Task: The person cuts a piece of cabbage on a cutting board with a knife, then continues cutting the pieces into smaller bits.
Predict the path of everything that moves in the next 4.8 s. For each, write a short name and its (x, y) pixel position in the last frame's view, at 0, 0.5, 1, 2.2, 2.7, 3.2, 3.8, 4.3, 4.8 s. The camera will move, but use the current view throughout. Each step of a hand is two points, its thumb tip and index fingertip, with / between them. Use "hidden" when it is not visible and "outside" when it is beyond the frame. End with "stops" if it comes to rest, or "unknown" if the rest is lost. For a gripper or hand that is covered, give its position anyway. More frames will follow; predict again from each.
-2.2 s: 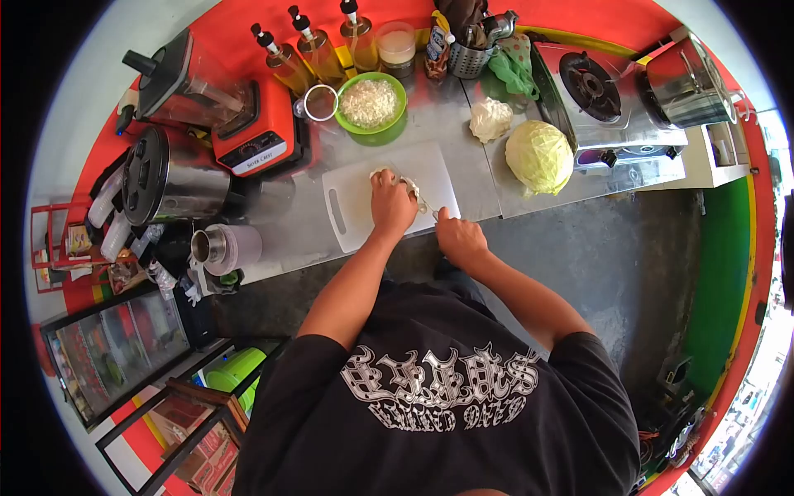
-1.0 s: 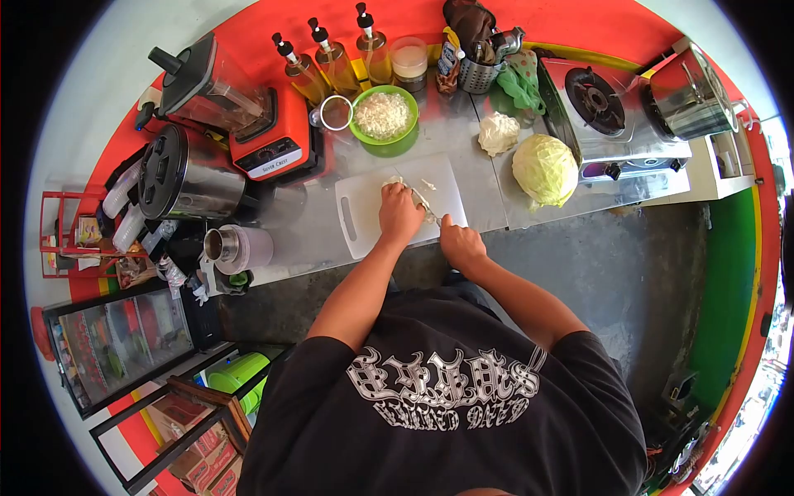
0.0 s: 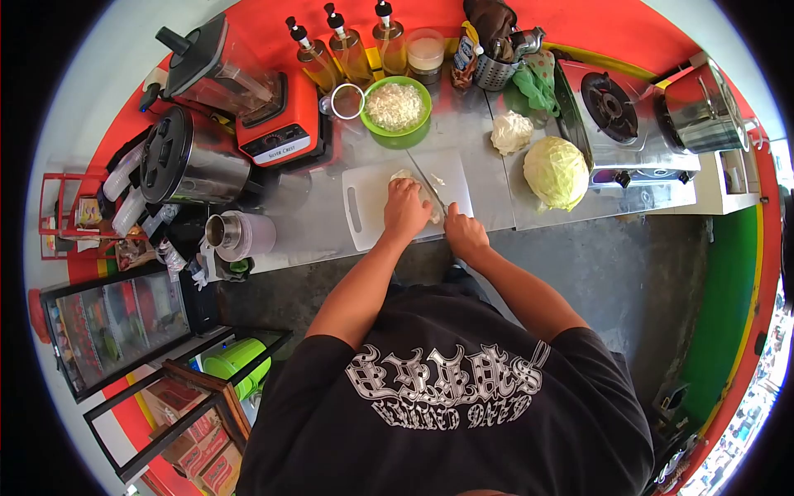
kitchen knife: (434, 195) (432, 202) (432, 202) (429, 206) (431, 207) (431, 210) (430, 201) (430, 199) (429, 210)
right hand: (447, 218)/(455, 213) (452, 229)/(454, 222) (448, 227)/(452, 222) (442, 234)/(452, 231) (451, 236)/(454, 228) (449, 237)/(453, 227) (446, 223)/(450, 219) (442, 225)/(452, 220) (446, 235)/(450, 230)

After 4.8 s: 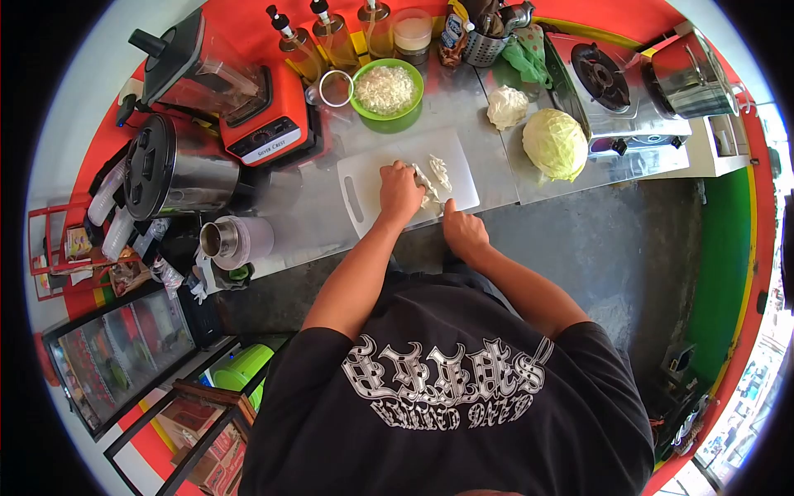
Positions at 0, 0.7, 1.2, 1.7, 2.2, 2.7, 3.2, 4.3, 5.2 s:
kitchen knife: (432, 192) (430, 183) (433, 177) (432, 194) (431, 190) (426, 184) (420, 184) (425, 192) (461, 178)
piece of cabbage: (416, 184) (411, 183) (412, 184) (410, 183) (407, 183) (403, 179) (399, 185) (389, 187) (359, 197)
left hand: (419, 184)/(415, 172) (420, 188)/(413, 173) (421, 191)/(414, 175) (421, 186)/(412, 175) (421, 188)/(412, 175) (418, 189)/(409, 173) (410, 191)/(400, 176) (401, 193)/(390, 177) (365, 206)/(358, 185)
right hand: (452, 216)/(455, 211) (449, 208)/(452, 202) (450, 205)/(460, 199) (452, 219)/(455, 211) (450, 215)/(455, 210) (443, 209)/(448, 202) (442, 207)/(446, 201) (441, 219)/(451, 213) (466, 207)/(480, 203)

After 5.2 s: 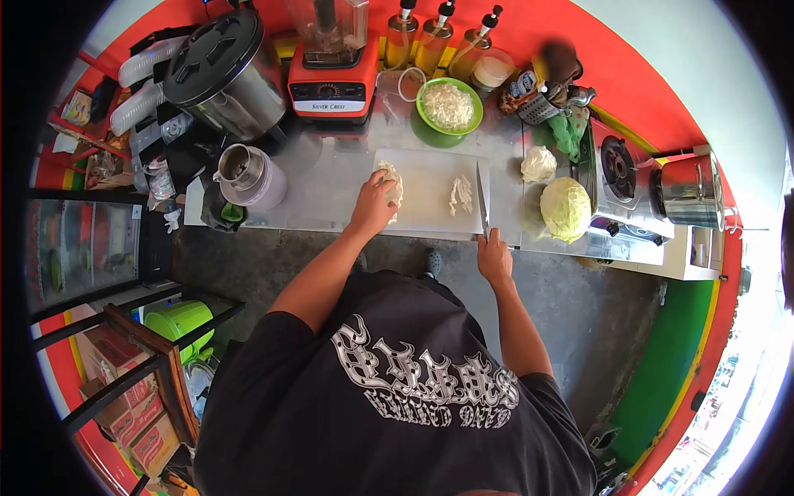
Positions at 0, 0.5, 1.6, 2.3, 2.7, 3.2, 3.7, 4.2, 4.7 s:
kitchen knife: (483, 208) (430, 197) (478, 208) (465, 200) (461, 205) (460, 198) (457, 200) (458, 196) (454, 194)
bunch of cabbage strips: (462, 195) (421, 190) (430, 189) (434, 195) stops
left hand: (392, 199)/(393, 178) (363, 200)/(365, 180) (444, 199)/(453, 183) (448, 198)/(452, 192) stops
right hand: (479, 234)/(490, 236) (427, 223)/(439, 224) (484, 235)/(491, 234) (466, 220)/(474, 224) (458, 225)/(468, 228) (458, 220)/(468, 225) (454, 221)/(463, 225) stops

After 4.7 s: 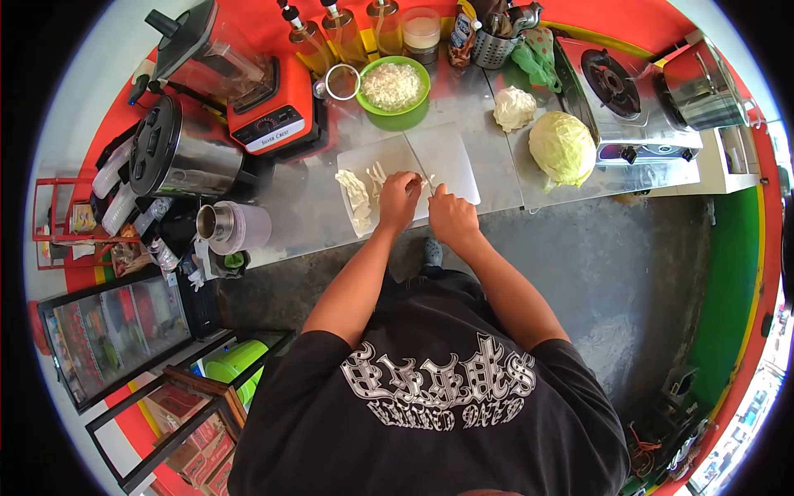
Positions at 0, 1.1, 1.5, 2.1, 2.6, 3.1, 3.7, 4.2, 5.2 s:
left hand: (422, 182)/(419, 178) (417, 181)/(416, 181) (418, 181)/(415, 180) (417, 183)/(416, 181) (417, 183)/(416, 182) (414, 189)/(412, 186) stops

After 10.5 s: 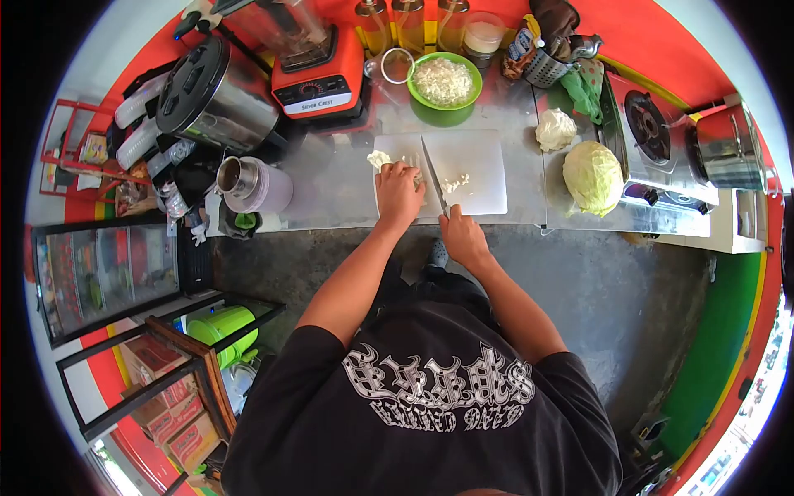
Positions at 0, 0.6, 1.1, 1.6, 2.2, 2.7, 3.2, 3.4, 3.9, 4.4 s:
kitchen knife: (437, 186) (460, 192) (469, 188) (465, 188) (461, 189) (460, 186) (458, 185) stops
bunch of cabbage strips: (416, 179) (434, 179) (449, 189) stops
left hand: (422, 180)/(418, 169) (430, 183)/(438, 172) (444, 193)/(452, 189) stops
right hand: (443, 214)/(456, 215) (469, 221)/(482, 221) (473, 215)/(486, 216) (469, 214)/(482, 216) (463, 218)/(477, 218) (461, 214)/(475, 214) (459, 216)/(473, 215) (458, 213)/(473, 211) stops

